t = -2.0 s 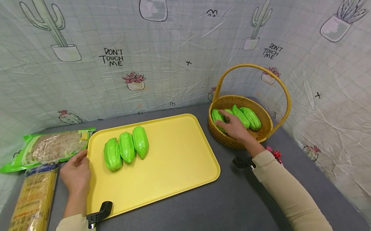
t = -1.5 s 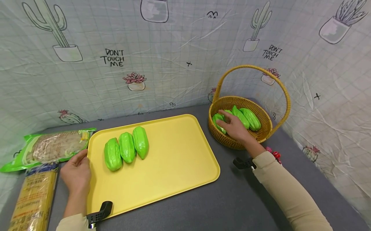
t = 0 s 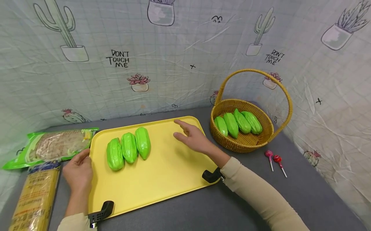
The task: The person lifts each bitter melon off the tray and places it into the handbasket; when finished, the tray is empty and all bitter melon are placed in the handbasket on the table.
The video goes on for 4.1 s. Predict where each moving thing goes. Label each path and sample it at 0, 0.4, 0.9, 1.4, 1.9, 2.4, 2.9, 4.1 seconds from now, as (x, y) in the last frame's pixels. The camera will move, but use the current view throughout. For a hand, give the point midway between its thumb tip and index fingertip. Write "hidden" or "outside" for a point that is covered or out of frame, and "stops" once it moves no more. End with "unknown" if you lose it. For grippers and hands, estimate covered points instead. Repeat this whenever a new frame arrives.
green bitter melon: (143, 142) (143, 142) (142, 142) (143, 142) (142, 142) (144, 143) (156, 139) (215, 115)
right hand: (172, 127) (149, 136) (139, 137) (139, 139) (139, 139) (141, 139) (155, 135) (216, 112)

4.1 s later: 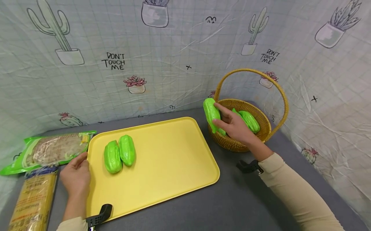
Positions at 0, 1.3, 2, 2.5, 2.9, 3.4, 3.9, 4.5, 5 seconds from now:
green bitter melon: (212, 115) (243, 114) (244, 115) stops
right hand: (213, 111) (242, 110) (245, 112) (243, 109) (228, 112) (199, 122) (169, 134) (140, 143) (122, 145)

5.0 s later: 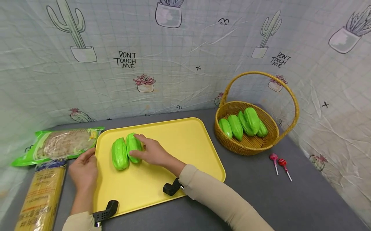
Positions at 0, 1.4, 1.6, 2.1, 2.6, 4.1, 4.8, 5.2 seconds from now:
green bitter melon: (134, 148) (134, 146) (136, 146) (142, 144) (160, 139) (229, 120) (238, 120) (241, 118)
right hand: (130, 143) (129, 146) (131, 145) (138, 145) (157, 139) (228, 115) (236, 115) (238, 115)

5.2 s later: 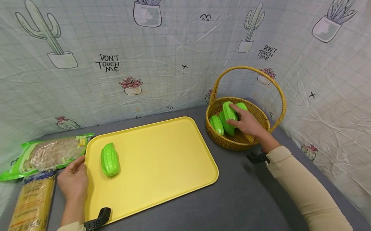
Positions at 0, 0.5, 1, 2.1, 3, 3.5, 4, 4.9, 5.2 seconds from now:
right hand: (227, 111) (228, 113) (229, 114) (231, 113) (232, 113) (213, 116) (180, 127) (129, 151) (114, 155)

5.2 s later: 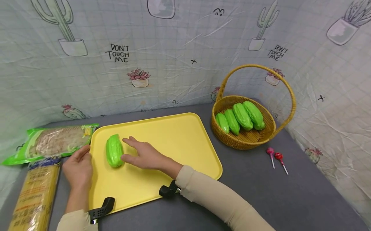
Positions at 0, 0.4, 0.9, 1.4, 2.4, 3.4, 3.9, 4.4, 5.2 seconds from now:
green bitter melon: (115, 151) (114, 150) (114, 148) (115, 148) (125, 136) (184, 117) (206, 114) (222, 115) (229, 117)
right hand: (120, 148) (108, 148) (108, 149) (110, 148) (120, 137) (182, 117) (205, 114) (221, 110) (227, 112)

